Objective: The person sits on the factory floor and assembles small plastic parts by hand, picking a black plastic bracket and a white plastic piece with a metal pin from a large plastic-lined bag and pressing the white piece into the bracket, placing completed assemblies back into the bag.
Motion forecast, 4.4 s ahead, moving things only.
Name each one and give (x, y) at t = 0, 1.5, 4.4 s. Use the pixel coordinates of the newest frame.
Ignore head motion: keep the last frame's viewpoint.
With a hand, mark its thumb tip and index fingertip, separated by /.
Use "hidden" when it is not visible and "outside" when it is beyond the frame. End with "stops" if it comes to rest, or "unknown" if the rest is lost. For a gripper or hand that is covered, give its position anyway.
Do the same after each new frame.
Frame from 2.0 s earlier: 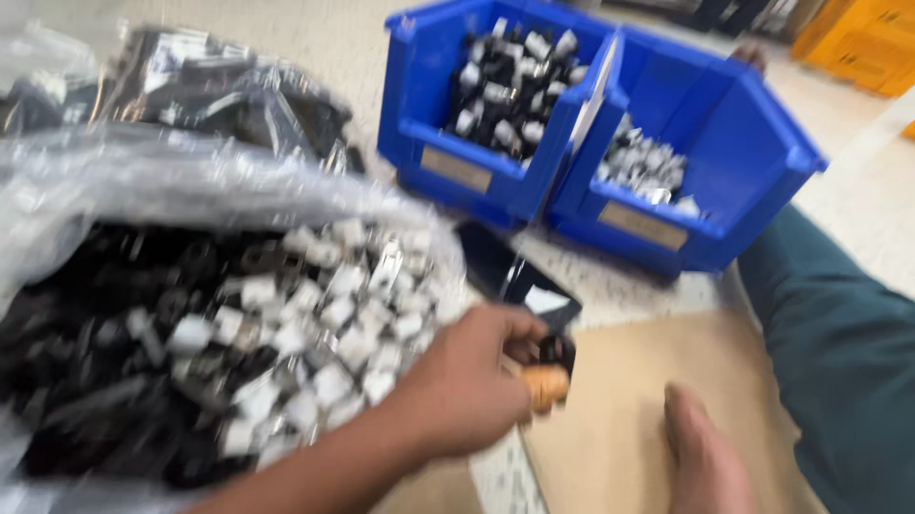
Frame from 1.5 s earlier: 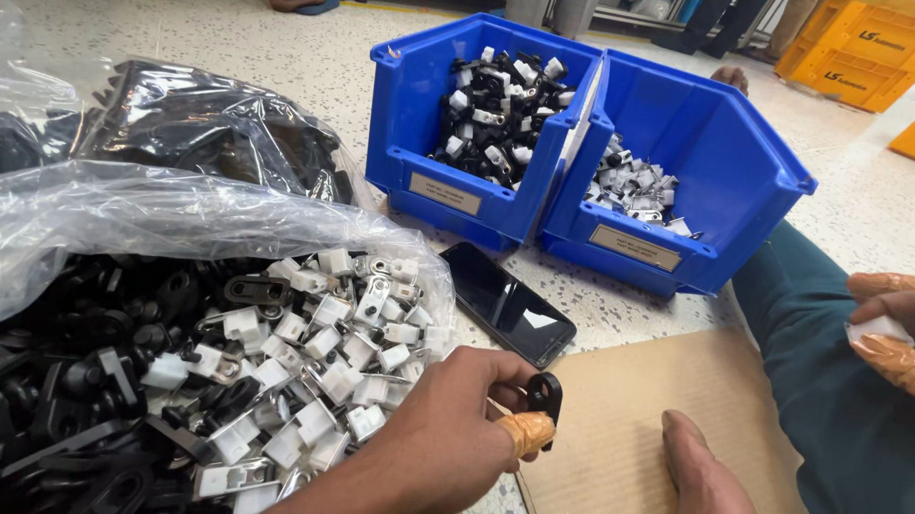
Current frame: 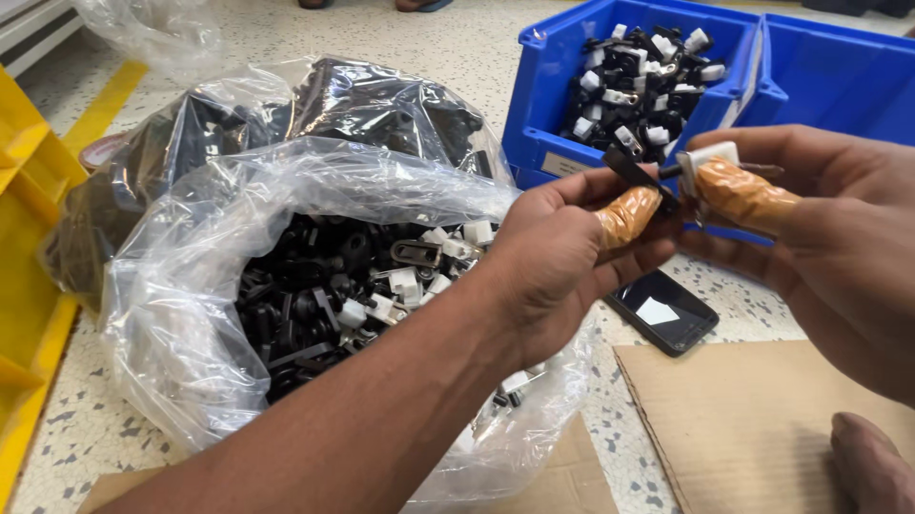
black plastic bracket: (638, 177) (767, 320) hidden
white plastic piece with metal pin: (709, 158) (799, 363) hidden
left hand: (635, 213)/(654, 182) (795, 388)/(817, 327) unknown
right hand: (723, 179)/(692, 162) (776, 360)/(721, 345) unknown

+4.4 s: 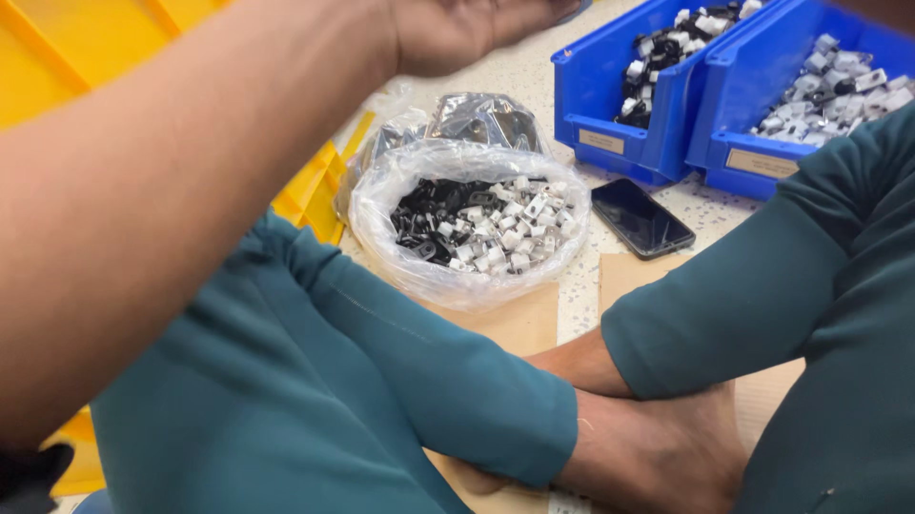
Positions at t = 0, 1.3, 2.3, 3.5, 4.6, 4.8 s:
black plastic bracket: hidden (536, 173) (546, 161) (569, 161) (546, 151) (550, 148)
white plastic piece with metal pin: hidden (533, 158) (540, 145) (570, 139) (517, 133) (524, 126)
right hand: (542, 51)/(524, 58) (537, 131)/(535, 146) (545, 128)/(536, 139) (560, 108)/(545, 124) (544, 123)/(537, 142) (557, 122)/(551, 133)

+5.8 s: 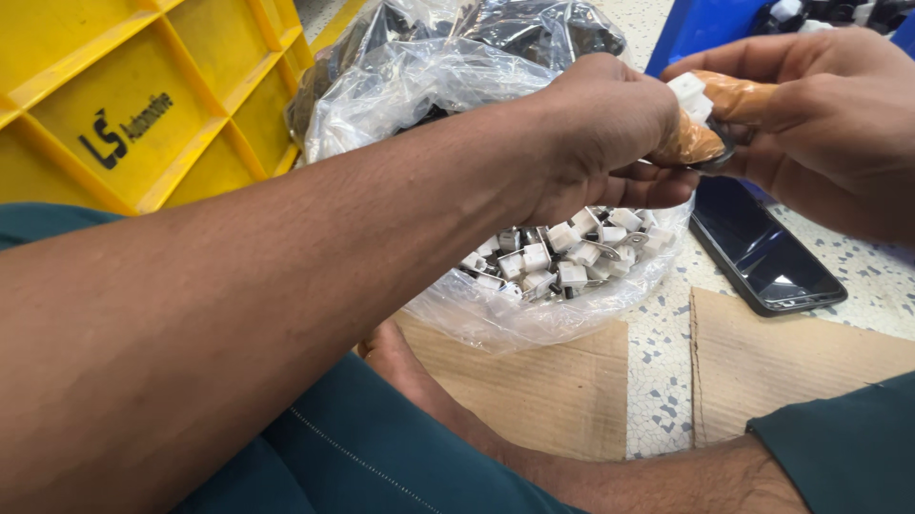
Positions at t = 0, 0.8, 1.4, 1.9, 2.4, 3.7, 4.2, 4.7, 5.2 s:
black plastic bracket: hidden hidden hidden hidden hidden (606, 108) (634, 82) (689, 62) (644, 129)
white plastic piece with metal pin: hidden hidden hidden hidden hidden (670, 101) (677, 84) (680, 118) (664, 86)
open clear plastic bag of black and white parts: (497, 194) (497, 194) (564, 226) (536, 238) stops
left hand: (688, 127)/(693, 136) (500, 277)/(478, 236) (509, 376)/(527, 363) (530, 285)/(544, 243) (539, 183)/(526, 159) (580, 126)/(603, 77) (624, 80)/(631, 83) (666, 101)/(672, 58) (636, 100)/(645, 114)
right hand: (719, 92)/(673, 87) (624, 273)/(616, 224) (636, 360)/(622, 349) (603, 295)/(581, 242) (586, 253)/(565, 228) (684, 114)/(657, 108) (686, 101)/(668, 87) (709, 99)/(666, 105) (676, 103)/(667, 81)

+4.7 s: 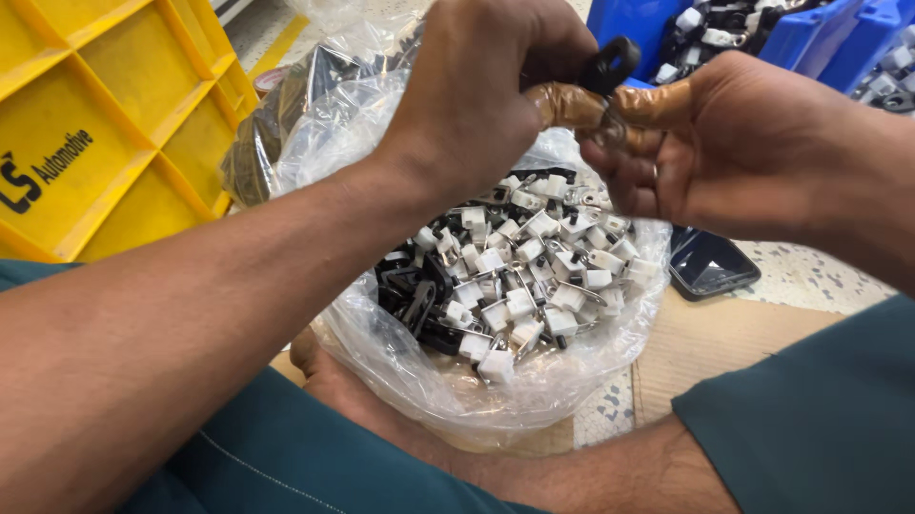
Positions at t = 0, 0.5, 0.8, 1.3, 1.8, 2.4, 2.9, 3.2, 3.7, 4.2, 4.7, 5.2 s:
black plastic bracket: (609, 67) (578, 135) (578, 136) (592, 156) (610, 117) (633, 140) (622, 150) (615, 147) (605, 141) (637, 149) (638, 138) hidden
white plastic piece with metal pin: (612, 121) (591, 92) (597, 76) (604, 124) (618, 79) (644, 105) (636, 116) (571, 77) (577, 83) (596, 98) (597, 90) hidden
left hand: (592, 106)/(593, 63) (566, 107)/(578, 119) (549, 119)/(567, 90) (585, 96)/(593, 132) (586, 78)/(605, 90) (628, 95)/(640, 115) (615, 100)/(610, 133) (606, 75)/(593, 109) (595, 93)/(613, 124) (623, 110)/(633, 142) (616, 103)/(625, 138) (435, 170)/(424, 157)
right hand: (636, 102)/(598, 109) (604, 108)/(594, 87) (619, 100)/(595, 89) (640, 79)/(604, 89) (639, 60)/(600, 66) (644, 49)/(603, 70) (626, 64)/(589, 88) (620, 87)/(600, 108) (616, 86)/(591, 102) (616, 84)/(586, 90) (625, 82)/(588, 95) (671, 26)/(642, 29)

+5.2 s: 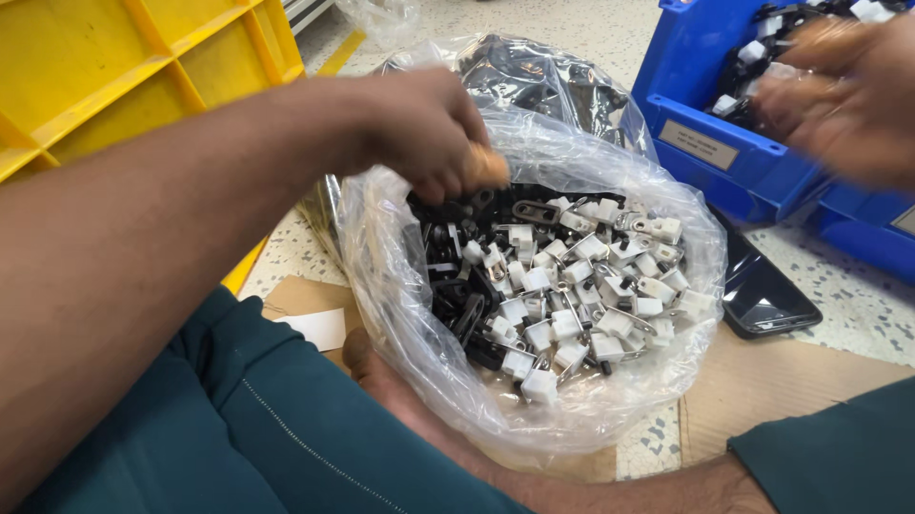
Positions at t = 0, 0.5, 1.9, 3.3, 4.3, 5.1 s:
black plastic bracket: hidden hidden (593, 153) (646, 152) (655, 189) (666, 189)
white plastic piece with metal pin: hidden hidden (630, 164) (659, 116) (657, 156) (684, 159)
left hand: (496, 189)/(482, 175) (489, 277)/(470, 251) (588, 166)/(592, 158) (638, 118)/(647, 142) (641, 142)/(662, 160) (632, 141)/(645, 159)
right hand: (746, 61)/(711, 62) (652, 344)/(638, 296) (660, 178)/(641, 151) (672, 127)/(665, 97) (681, 97)/(647, 131) (683, 148)/(653, 143)

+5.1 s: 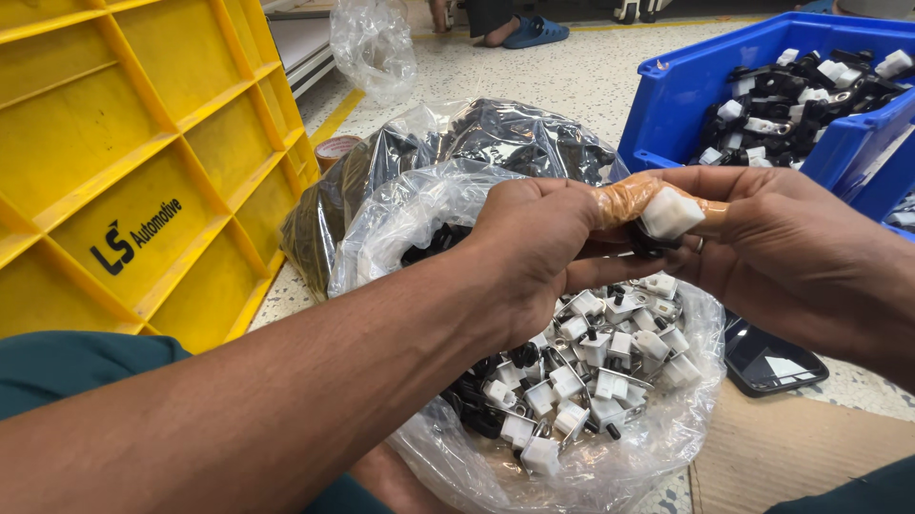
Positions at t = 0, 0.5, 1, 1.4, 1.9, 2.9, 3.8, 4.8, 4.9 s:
black plastic bracket: (653, 243) (648, 241) (672, 237) (674, 257) (663, 267) (640, 231) (674, 244) hidden hidden
white plastic piece with metal pin: (669, 214) (652, 213) (676, 207) (685, 227) (672, 237) (608, 184) (632, 197) hidden hidden
left hand: (617, 200)/(630, 215) (619, 201)/(633, 208) (649, 176)/(669, 194) (661, 199)/(666, 218) (652, 215)/(654, 232) (615, 203)/(636, 227) (656, 222)/(657, 244) (506, 353)/(530, 330) (521, 332)/(523, 311)
right hand: (668, 203)/(638, 197) (672, 188)/(637, 183) (678, 154)/(636, 169) (673, 162)/(626, 178) (663, 180)/(621, 185) (653, 192)/(631, 200) (660, 178)/(626, 196) (646, 356)/(637, 310) (647, 372)/(634, 326)

